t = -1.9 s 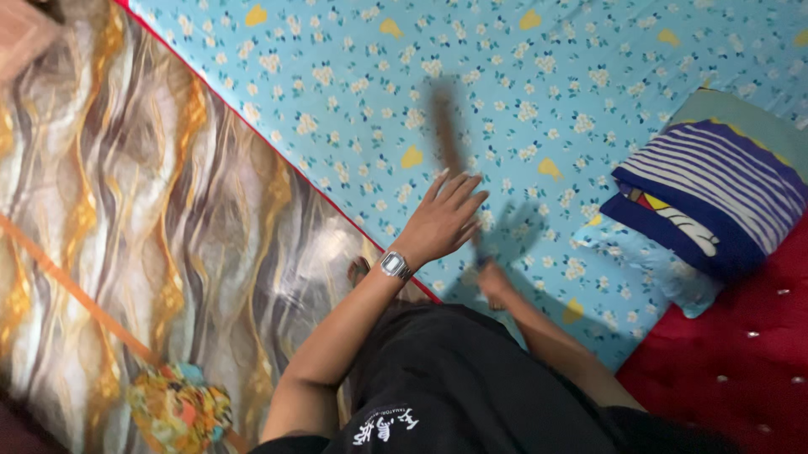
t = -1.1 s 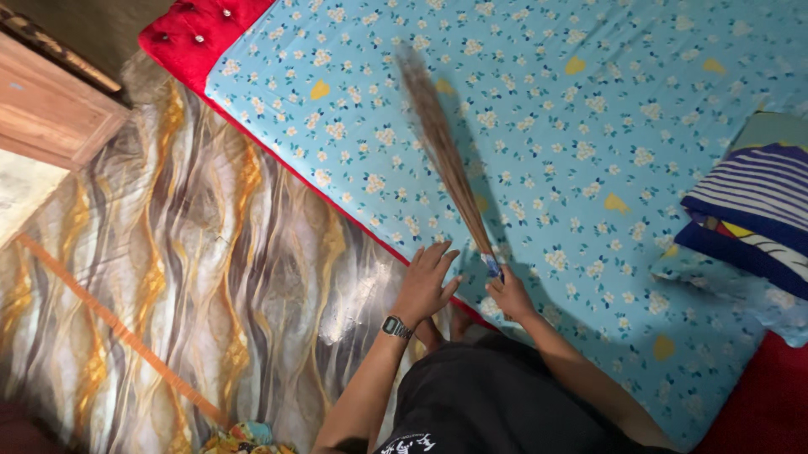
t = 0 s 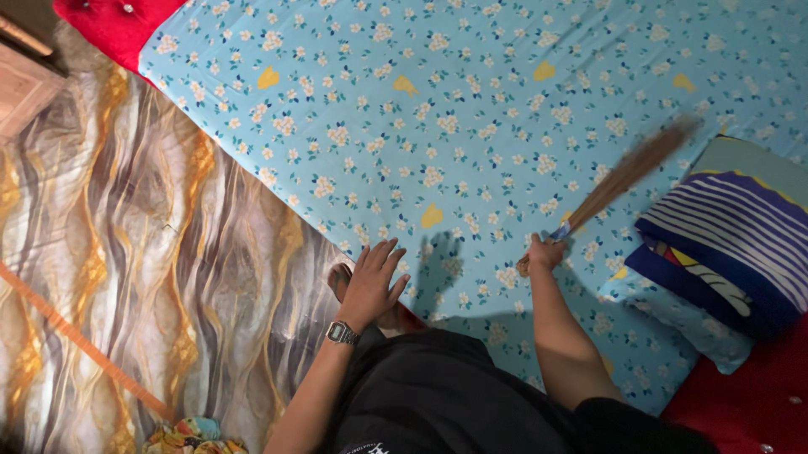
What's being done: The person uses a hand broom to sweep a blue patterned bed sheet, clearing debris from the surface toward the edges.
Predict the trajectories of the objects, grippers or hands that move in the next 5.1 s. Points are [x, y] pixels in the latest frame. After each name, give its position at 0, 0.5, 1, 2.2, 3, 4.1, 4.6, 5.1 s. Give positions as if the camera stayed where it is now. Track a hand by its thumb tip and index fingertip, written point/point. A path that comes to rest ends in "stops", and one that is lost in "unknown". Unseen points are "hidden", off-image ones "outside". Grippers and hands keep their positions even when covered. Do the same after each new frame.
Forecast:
brown stick hand broom with blue band: [609, 190] [340, 240] [552, 174] [485, 181] [575, 180] [511, 182] [371, 179] [470, 179]
left hand: [407, 277]/[402, 250] [397, 267]/[391, 240] [364, 259]/[360, 233] [328, 238]/[323, 212] [368, 243]/[364, 217] [358, 243]/[355, 217] [362, 240]/[359, 213] [344, 242]/[341, 215]
right hand: [534, 233]/[551, 238] [429, 292]/[429, 279] [492, 231]/[508, 226] [448, 244]/[456, 236] [500, 227]/[512, 227] [460, 250]/[469, 241] [429, 255]/[430, 245] [439, 245]/[447, 239]

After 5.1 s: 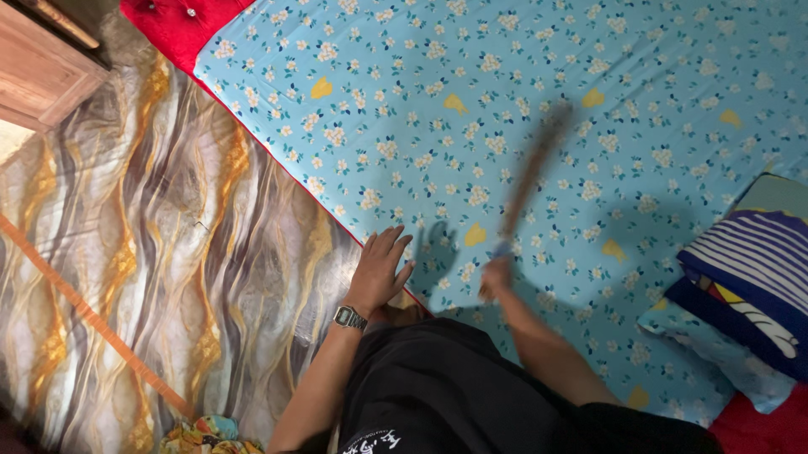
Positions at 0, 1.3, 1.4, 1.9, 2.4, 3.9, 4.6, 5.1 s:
brown stick hand broom with blue band: [518, 202] [404, 152] [415, 139] [604, 139] [324, 194] [513, 132] [435, 101] [377, 160]
left hand: [412, 263]/[410, 237] [362, 223]/[358, 197] [366, 218]/[361, 193] [373, 210]/[370, 184] [351, 189]/[349, 162] [317, 187]/[312, 160] [329, 167]/[327, 140] [332, 169]/[328, 143]
right hand: [481, 265]/[489, 259] [427, 245]/[436, 238] [436, 235]/[446, 226] [528, 190]/[541, 193] [410, 251]/[410, 239] [460, 183]/[469, 179] [435, 189]/[445, 178] [405, 234]/[410, 225]

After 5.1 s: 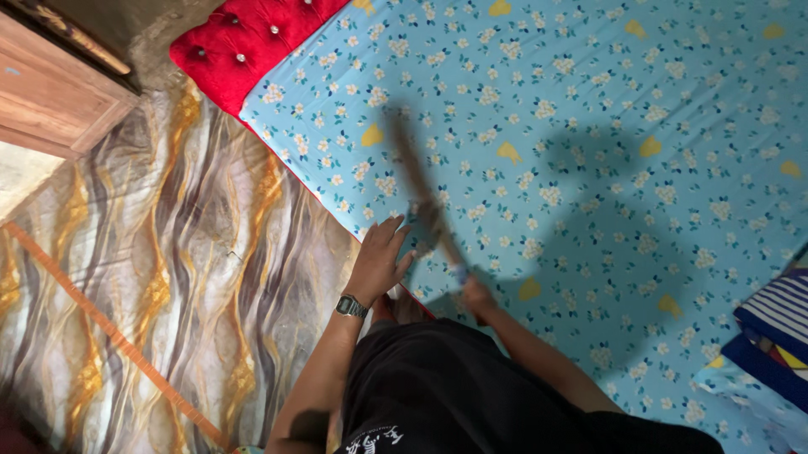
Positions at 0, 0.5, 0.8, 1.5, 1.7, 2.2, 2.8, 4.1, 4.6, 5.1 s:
brown stick hand broom with blue band: [429, 209] [529, 163] [532, 193] [552, 166] [553, 190] [337, 233] [386, 167] [338, 196] [509, 104] [297, 215]
left hand: [412, 253]/[409, 226] [415, 256]/[414, 228] [408, 260]/[406, 232] [399, 265]/[395, 239] [389, 268]/[383, 243] [391, 249]/[387, 223] [368, 227]/[366, 202] [368, 184]/[363, 156] [328, 174]/[322, 149] [348, 154]/[348, 123]
right hand: [458, 287]/[462, 277] [513, 243]/[518, 238] [497, 257]/[504, 253] [509, 236]/[519, 232] [502, 243]/[510, 243] [428, 291]/[426, 280] [429, 259]/[434, 249] [423, 248]/[423, 240] [457, 168]/[469, 167] [390, 245]/[389, 237]

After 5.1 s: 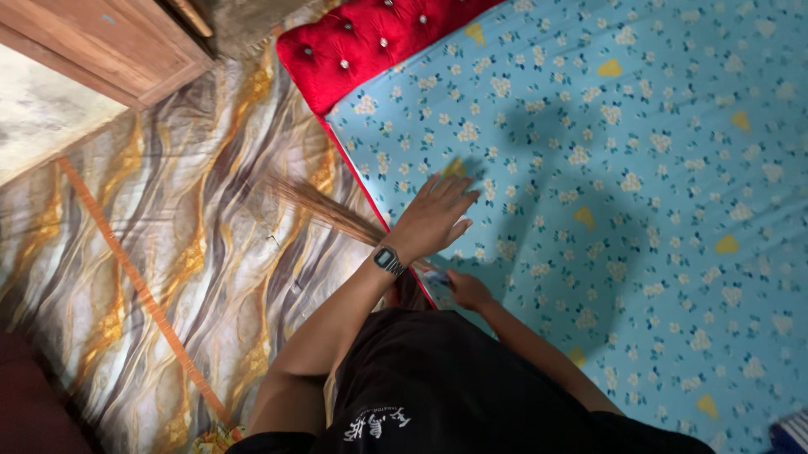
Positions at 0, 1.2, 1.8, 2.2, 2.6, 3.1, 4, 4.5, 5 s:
brown stick hand broom with blue band: [364, 235] [498, 174] [419, 226] [355, 174] [123, 129] [94, 70] outside outside outside
left hand: [467, 223]/[476, 193] [461, 238]/[463, 212] [442, 276]/[436, 248] [396, 250]/[385, 234] [248, 168]/[255, 180] [175, 95]/[177, 113] outside outside outside
right hand: [449, 286]/[449, 278] [503, 260]/[506, 251] [474, 298]/[475, 291] [436, 281]/[437, 262] [317, 245]/[316, 226] [227, 193]/[227, 175] outside outside outside

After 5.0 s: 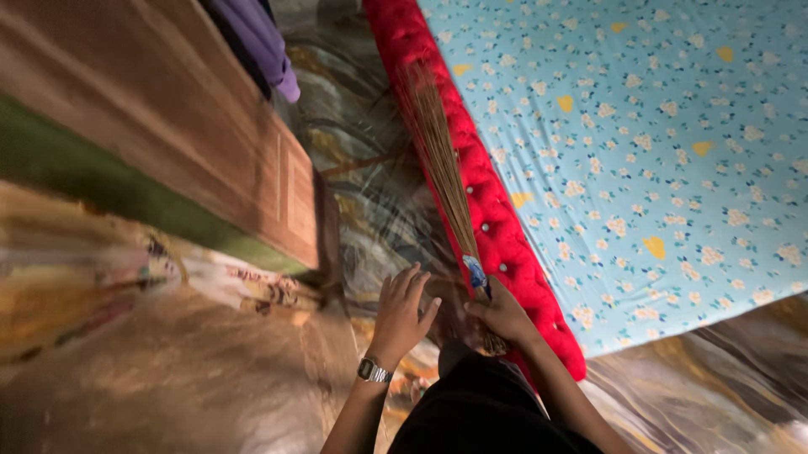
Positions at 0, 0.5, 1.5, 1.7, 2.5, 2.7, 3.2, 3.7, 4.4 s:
brown stick hand broom with blue band: [454, 208] [447, 92] outside outside outside outside outside outside outside
left hand: [438, 300]/[426, 272] [405, 158]/[393, 138] outside outside outside outside outside outside outside
right hand: [470, 305]/[477, 293] [454, 169]/[461, 161] outside outside outside outside outside outside outside

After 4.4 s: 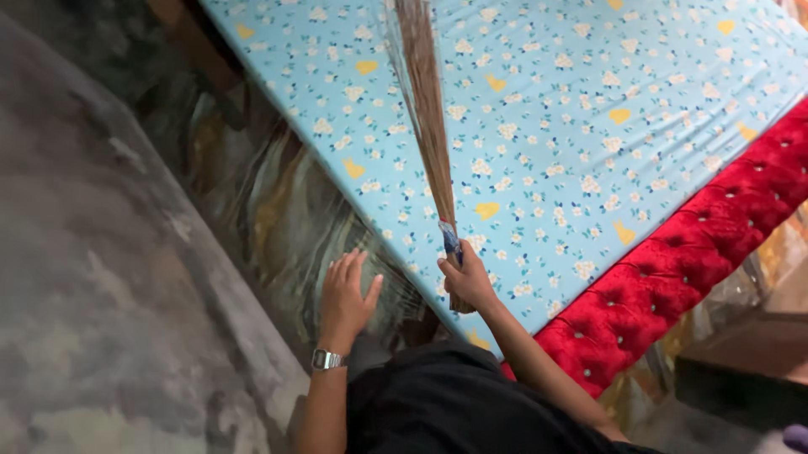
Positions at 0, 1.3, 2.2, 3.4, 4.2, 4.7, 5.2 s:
brown stick hand broom with blue band: [434, 154] [471, 125] [363, 174] [517, 106] [408, 108] [448, 136] [428, 110]
left hand: [379, 277]/[362, 252] [364, 149]/[356, 125] [365, 123]/[358, 103] [354, 130]/[347, 108] [357, 130]/[349, 108] [351, 139]/[343, 118] [366, 134]/[359, 111]
right hand: [440, 261]/[449, 251] [455, 198]/[462, 200] [425, 222]/[423, 213] [477, 167]/[488, 168] [441, 185]/[444, 181] [434, 210]/[443, 202] [448, 187]/[453, 181]

